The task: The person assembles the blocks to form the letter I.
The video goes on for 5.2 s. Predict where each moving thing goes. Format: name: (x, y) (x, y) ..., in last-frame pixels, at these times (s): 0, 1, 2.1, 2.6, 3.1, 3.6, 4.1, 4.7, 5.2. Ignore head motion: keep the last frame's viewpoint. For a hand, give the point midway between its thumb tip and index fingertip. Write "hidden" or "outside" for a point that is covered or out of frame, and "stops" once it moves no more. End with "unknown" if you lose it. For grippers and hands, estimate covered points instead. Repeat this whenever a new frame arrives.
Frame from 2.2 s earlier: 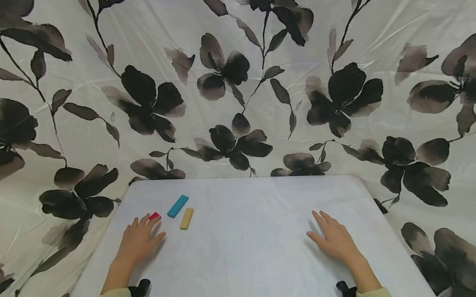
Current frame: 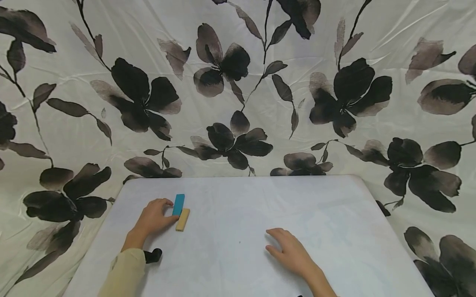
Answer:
blue rectangular block: (178, 205) (178, 204) (174, 202) (173, 202) (175, 205) (182, 209) (191, 213) (203, 215) (209, 219)
left hand: (170, 210) (174, 205) (170, 201) (169, 202) (170, 204) (177, 209) (186, 212) (198, 215) (204, 218)
right hand: (259, 238) (244, 240) (234, 242) (233, 239) (235, 233) (239, 227) (245, 220) (249, 222) (241, 227)

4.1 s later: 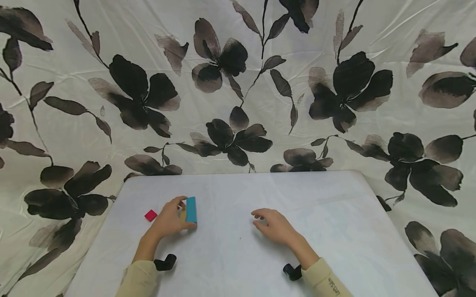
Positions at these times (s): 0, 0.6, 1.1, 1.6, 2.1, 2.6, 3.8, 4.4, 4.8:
blue rectangular block: (191, 210) (203, 212) (210, 215) (216, 216) (224, 216) (230, 215) stops
left hand: (186, 209) (198, 212) (204, 215) (210, 215) (218, 215) (224, 214) stops
right hand: (245, 217) (249, 218) (241, 223) (237, 222) (237, 221) (236, 217) (230, 212) stops

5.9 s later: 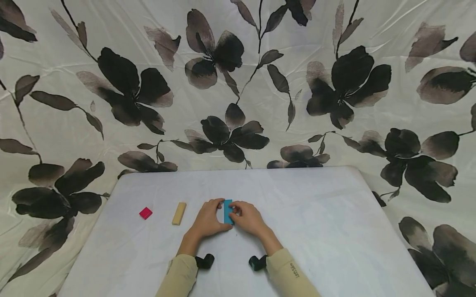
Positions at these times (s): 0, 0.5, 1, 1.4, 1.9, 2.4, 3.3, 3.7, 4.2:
left hand: (222, 211) (222, 212) (222, 211) (222, 211) (212, 208) (197, 210) (182, 211) (181, 213) (176, 214)

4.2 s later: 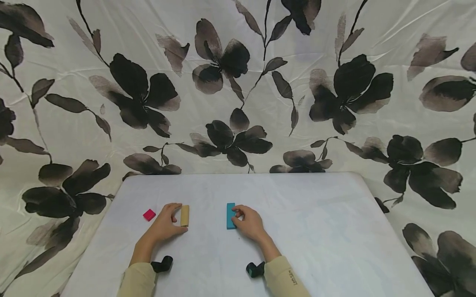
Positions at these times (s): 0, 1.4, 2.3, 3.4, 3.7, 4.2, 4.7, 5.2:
pale yellow wooden block: (184, 215) (186, 215) (197, 227) (212, 237) (216, 239) (219, 240) (223, 242) (226, 242)
left hand: (179, 215) (182, 216) (193, 226) (208, 236) (211, 238) (215, 238) (218, 239) (221, 240)

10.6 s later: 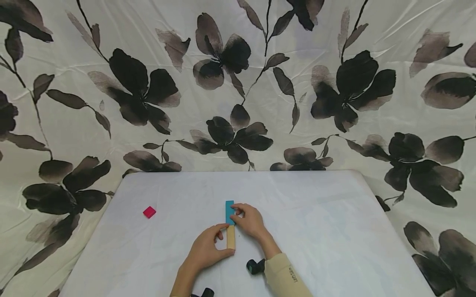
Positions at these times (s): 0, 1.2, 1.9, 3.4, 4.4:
left hand: (226, 236) (214, 237) (211, 239) (165, 224) (142, 218)
right hand: (225, 210) (223, 219) stops

